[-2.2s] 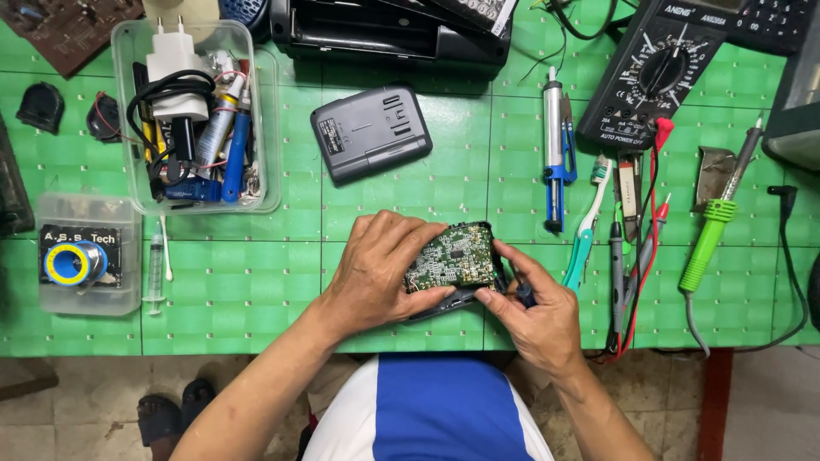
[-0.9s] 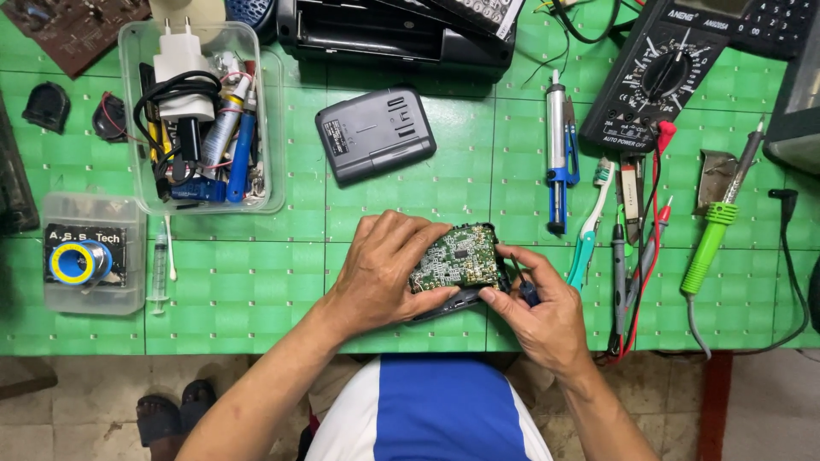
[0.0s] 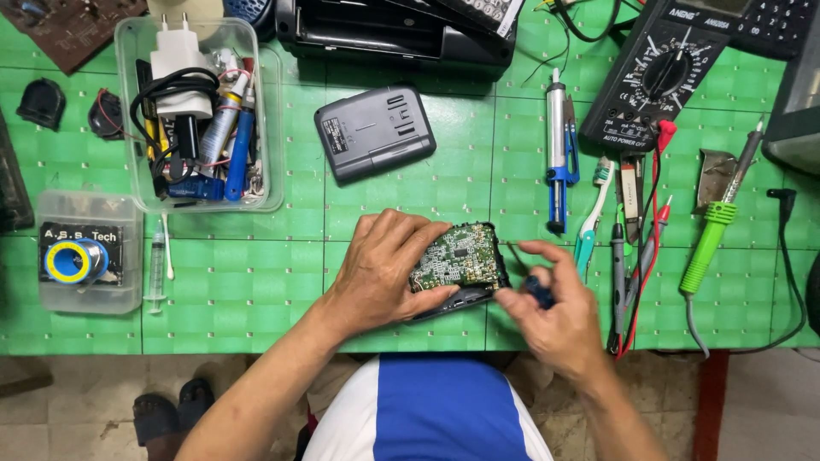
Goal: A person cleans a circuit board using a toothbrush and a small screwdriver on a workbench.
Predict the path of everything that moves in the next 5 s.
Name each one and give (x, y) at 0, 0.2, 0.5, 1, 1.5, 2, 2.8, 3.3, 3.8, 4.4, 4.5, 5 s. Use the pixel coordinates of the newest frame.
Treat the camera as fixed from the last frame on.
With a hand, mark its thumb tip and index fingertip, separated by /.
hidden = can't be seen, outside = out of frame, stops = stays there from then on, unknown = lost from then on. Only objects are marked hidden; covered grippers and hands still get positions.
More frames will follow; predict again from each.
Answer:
small blue-handled screwdriver: (532, 282) (565, 269) (557, 263) (560, 239) (543, 235) (535, 237) (527, 234) (519, 236) (516, 234) (522, 237) stops
right hand: (502, 293)/(521, 248) (564, 287)/(573, 263) (567, 281)/(545, 242) (542, 239)/(558, 232) (524, 228)/(541, 227) (508, 231)/(547, 222) (500, 242)/(531, 226) (480, 247)/(519, 233) (478, 244)/(519, 233) (480, 249)/(519, 235) stops

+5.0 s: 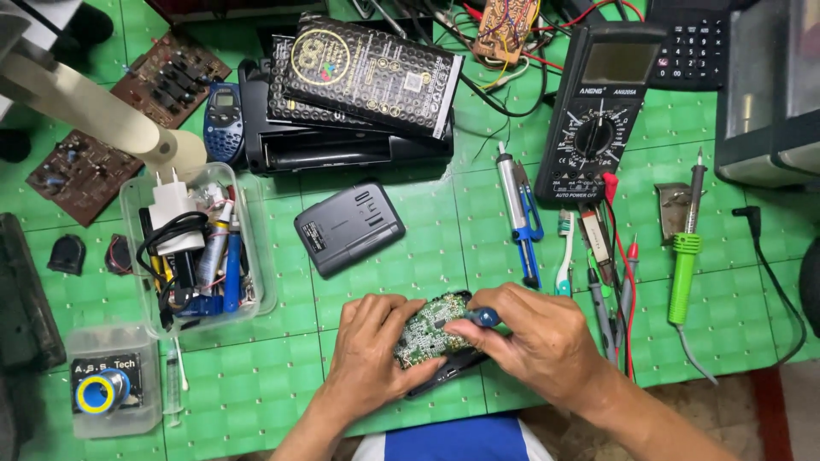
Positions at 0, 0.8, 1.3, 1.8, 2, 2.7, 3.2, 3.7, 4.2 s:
right hand: (448, 331)/(477, 311) (453, 330)/(477, 311) (452, 331)/(473, 310) (452, 332)/(463, 307) (448, 332)/(450, 276) (456, 324)/(490, 296) (458, 326)/(484, 301) (461, 323)/(478, 301) (460, 328)/(470, 304)

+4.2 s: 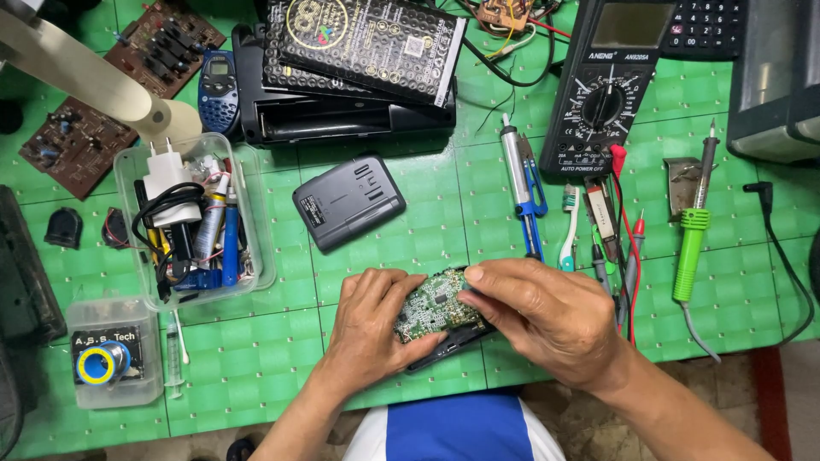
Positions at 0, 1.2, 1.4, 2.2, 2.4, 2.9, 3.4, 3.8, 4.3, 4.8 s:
right hand: (462, 299)/(472, 273) (468, 305)/(469, 278) (469, 304)/(469, 278) (469, 309)/(473, 281) (465, 308)/(477, 282) (460, 300)/(450, 273) (486, 302)/(450, 284) (475, 307)/(456, 287) (469, 303)/(468, 279) (460, 299)/(480, 279)

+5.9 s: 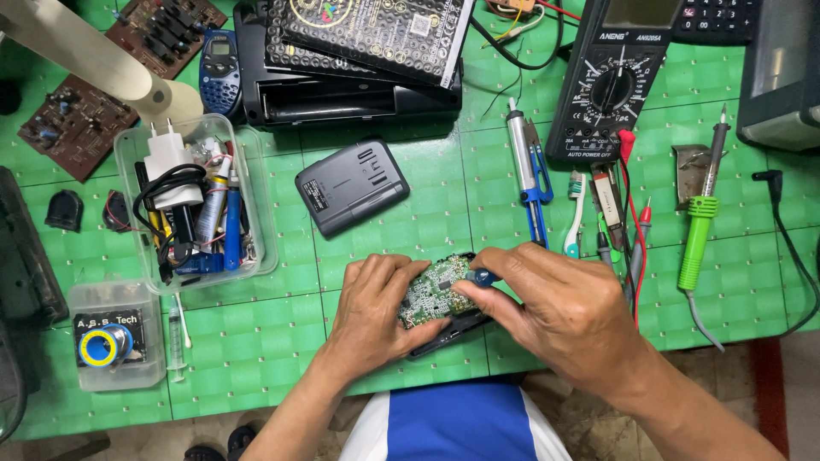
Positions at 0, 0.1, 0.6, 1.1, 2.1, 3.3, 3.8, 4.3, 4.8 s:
small blue-handled screwdriver: (482, 277) (482, 277) (493, 279) (484, 282) (478, 288) (472, 294) (489, 281) (502, 271) (486, 281)
right hand: (456, 288)/(482, 265) (456, 288)/(482, 265) (489, 297)/(491, 261) (481, 299)/(477, 267) (478, 301)/(460, 260) (459, 310)/(474, 288) (469, 288)/(510, 271) (482, 276)/(531, 258) (463, 293)/(502, 271)

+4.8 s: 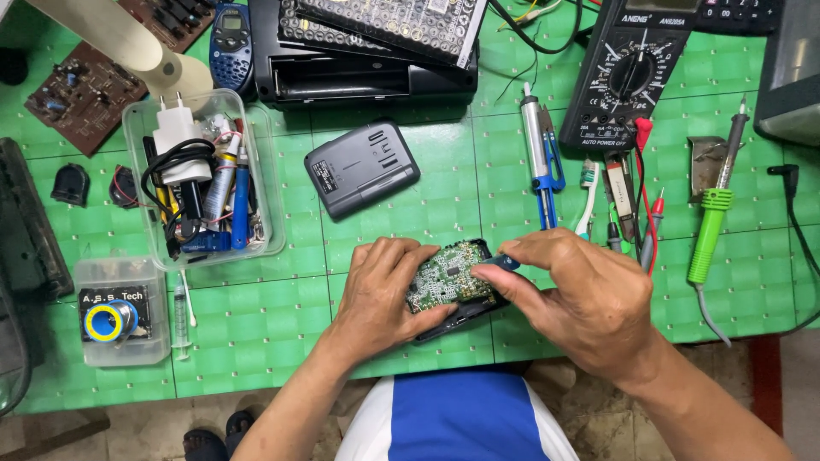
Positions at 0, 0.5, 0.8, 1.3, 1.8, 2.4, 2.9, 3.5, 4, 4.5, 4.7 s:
small blue-handled screwdriver: (500, 264) (500, 265) (512, 252) (513, 245) (483, 276) (489, 272) (487, 273) (503, 272) (502, 270) (494, 274) (490, 276)
right hand: (475, 276)/(516, 253) (480, 274)/(515, 255) (490, 259)/(534, 242) (497, 246)/(543, 232) (464, 295)/(491, 271) (480, 285)/(502, 263) (480, 287)/(493, 263) (492, 285)/(529, 257) (494, 278)/(525, 258) (484, 287)/(508, 259) (481, 291)/(500, 265)

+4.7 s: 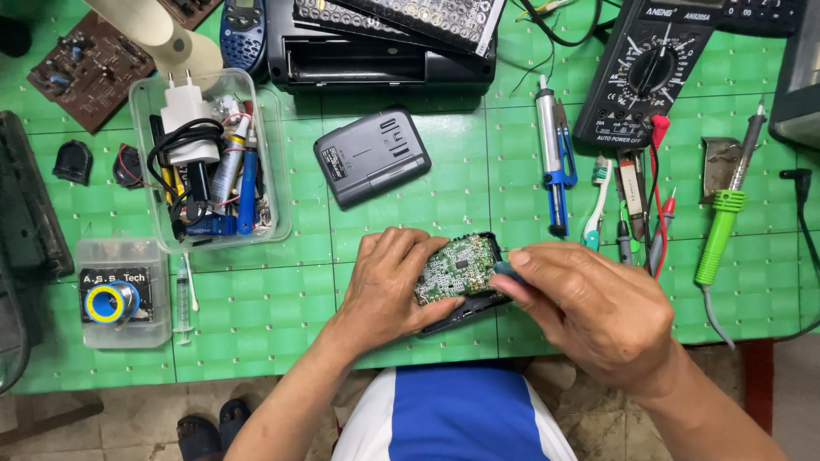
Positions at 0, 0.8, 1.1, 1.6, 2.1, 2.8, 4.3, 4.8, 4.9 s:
small blue-handled screwdriver: (505, 269) (504, 271) (507, 272) (521, 268) (519, 268) (531, 256) (517, 263) (528, 252) (527, 253)
right hand: (494, 284)/(516, 258) (490, 287)/(516, 262) (487, 288)/(525, 266) (495, 266)/(553, 266) (495, 271)/(544, 260) (512, 260)/(561, 242) (500, 273)/(531, 255) (506, 252)/(551, 232) (506, 254)/(551, 240)

